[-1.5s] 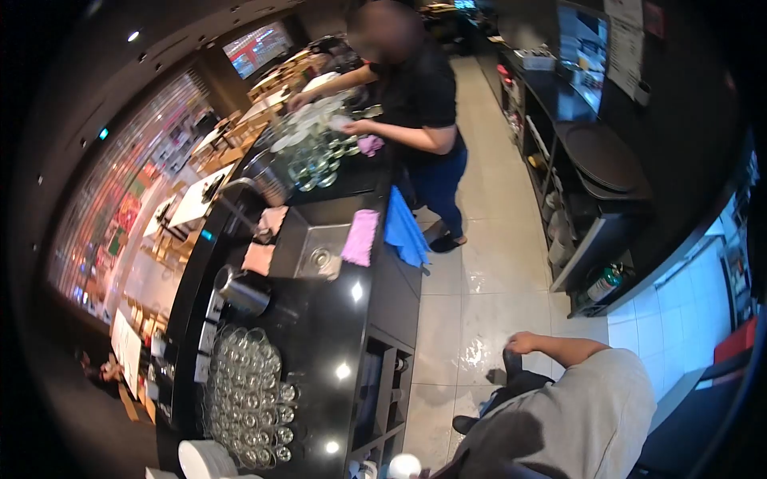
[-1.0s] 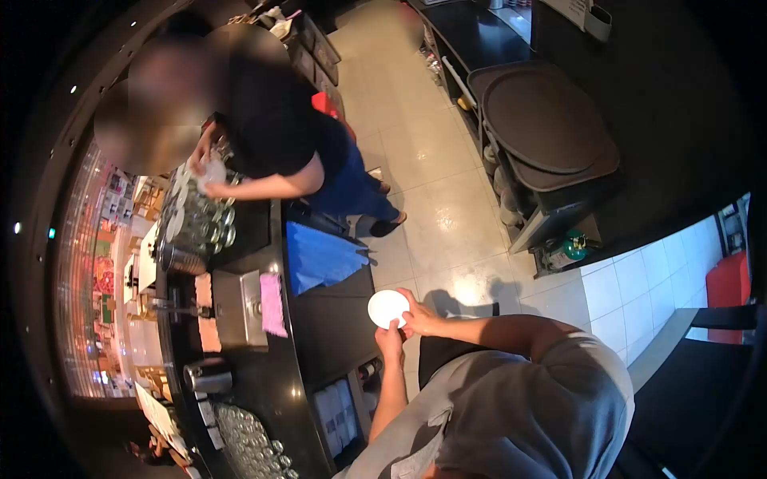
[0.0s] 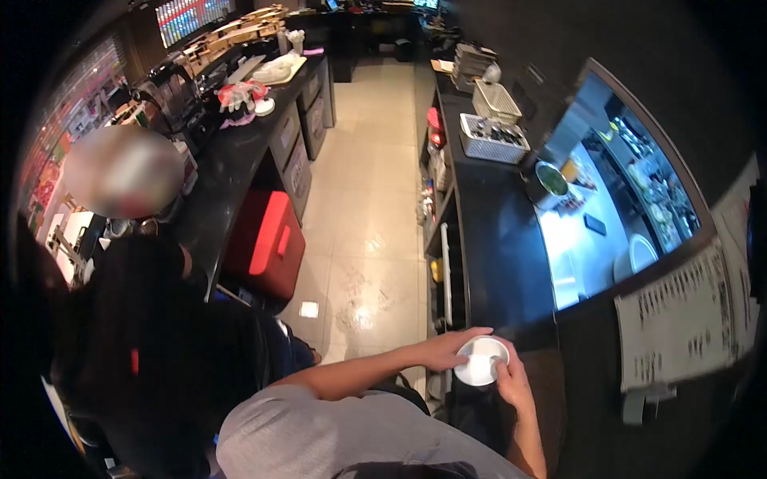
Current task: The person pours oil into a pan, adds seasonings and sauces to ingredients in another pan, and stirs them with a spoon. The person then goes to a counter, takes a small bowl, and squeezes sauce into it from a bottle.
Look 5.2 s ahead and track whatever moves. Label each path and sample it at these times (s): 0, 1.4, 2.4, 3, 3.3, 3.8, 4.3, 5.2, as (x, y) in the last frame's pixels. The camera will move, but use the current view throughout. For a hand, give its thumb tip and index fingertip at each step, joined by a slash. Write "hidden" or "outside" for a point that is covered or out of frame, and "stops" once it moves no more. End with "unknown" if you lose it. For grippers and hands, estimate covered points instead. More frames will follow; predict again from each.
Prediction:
small white bowl: (481, 360) (326, 77) (339, 70) (339, 75) (340, 74) (340, 74) (341, 78) (328, 59)
yellow sauce squeeze bottle: hidden hidden hidden hidden (321, 86) (321, 86) (325, 80) (333, 69)
black mini fridge door with shelf: hidden (317, 53) hidden (326, 84) (335, 87) stops
left hand: (465, 363)/(490, 329) (337, 81)/(318, 76) (346, 66)/(336, 78) (347, 72)/(334, 82) (349, 70)/(335, 82) (349, 71)/(334, 82) (350, 75)/(336, 85) (338, 58)/(320, 64)
right hand: (499, 362)/(496, 339) (355, 95)/(357, 99) (315, 112)/(313, 114) (344, 100)/(342, 100) (355, 95)/(356, 93) (354, 89)/(352, 86) (326, 104)/(326, 102) (332, 69)/(331, 66)

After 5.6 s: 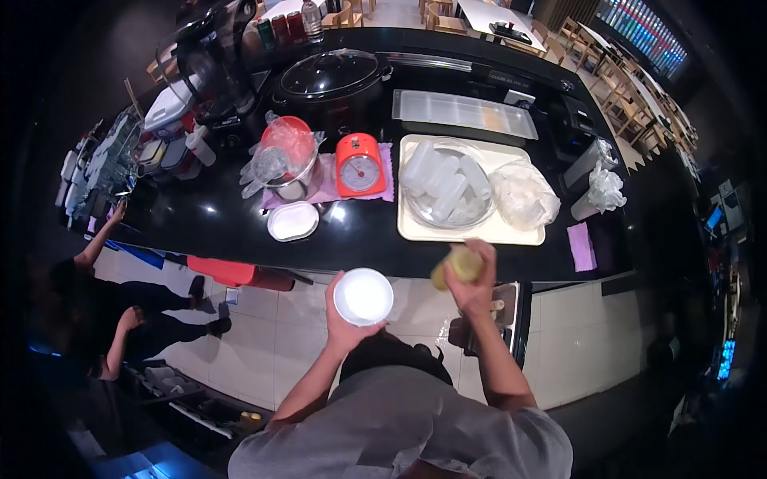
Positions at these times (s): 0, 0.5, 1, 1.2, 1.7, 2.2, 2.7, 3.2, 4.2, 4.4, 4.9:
small white bowl: (363, 297) (290, 286) (339, 273) (335, 250) (344, 231) stops
yellow sauce squeeze bottle: (458, 267) (368, 227) (364, 225) (369, 229) (375, 241) (355, 301) (372, 284) (380, 240) (383, 229) stops
left hand: (386, 323)/(341, 274) (312, 303)/(265, 269) (346, 299)/(324, 242) (350, 271)/(319, 230) (341, 252)/(319, 230) (343, 292)/(326, 291) (343, 256)/(335, 249) (341, 222)/(333, 218) (334, 221)/(326, 219) stops
right hand: (446, 266)/(469, 248) (364, 212)/(364, 209) (360, 215)/(365, 214) (356, 231)/(367, 210) (358, 256)/(379, 232) (355, 329)/(363, 291) (370, 303)/(378, 270) (384, 259)/(386, 235) (382, 230)/(383, 227) stops

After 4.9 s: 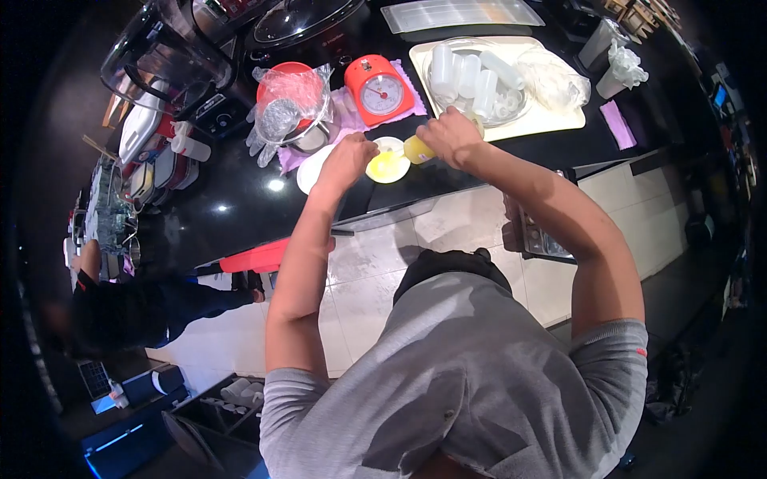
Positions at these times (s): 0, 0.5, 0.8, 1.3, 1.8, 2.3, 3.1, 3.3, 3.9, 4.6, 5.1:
small white bowl: (387, 160) (387, 160) (387, 160) (387, 160) (387, 160) (387, 160) (387, 160) (387, 160) (384, 162) (346, 313) (269, 406)
yellow sauce squeeze bottle: (429, 145) (432, 146) (431, 148) (437, 149) (526, 218) hidden hidden hidden hidden hidden hidden
black mini fridge door with shelf: (548, 228) (548, 228) (548, 228) (548, 228) (548, 228) (548, 228) (548, 228) (573, 220) (537, 209) (524, 185) hidden
left hand: (376, 152)/(372, 149) (379, 150)/(378, 145) (381, 140)/(381, 133) (401, 128)/(400, 126) (484, 229)/(479, 208) (406, 364)/(399, 367) (466, 247)/(454, 247) (449, 219)/(423, 217) (379, 179)/(384, 179) (350, 333)/(351, 324) (278, 416)/(280, 411)
right hand: (435, 143)/(434, 138) (443, 152)/(438, 139) (440, 169)/(435, 135) (435, 173)/(443, 133) (516, 230)/(530, 204) (547, 189)/(556, 181) (556, 207)/(559, 203) (580, 233)/(589, 235) (534, 232)/(539, 241) (485, 176)/(478, 179) (339, 321)/(345, 314)

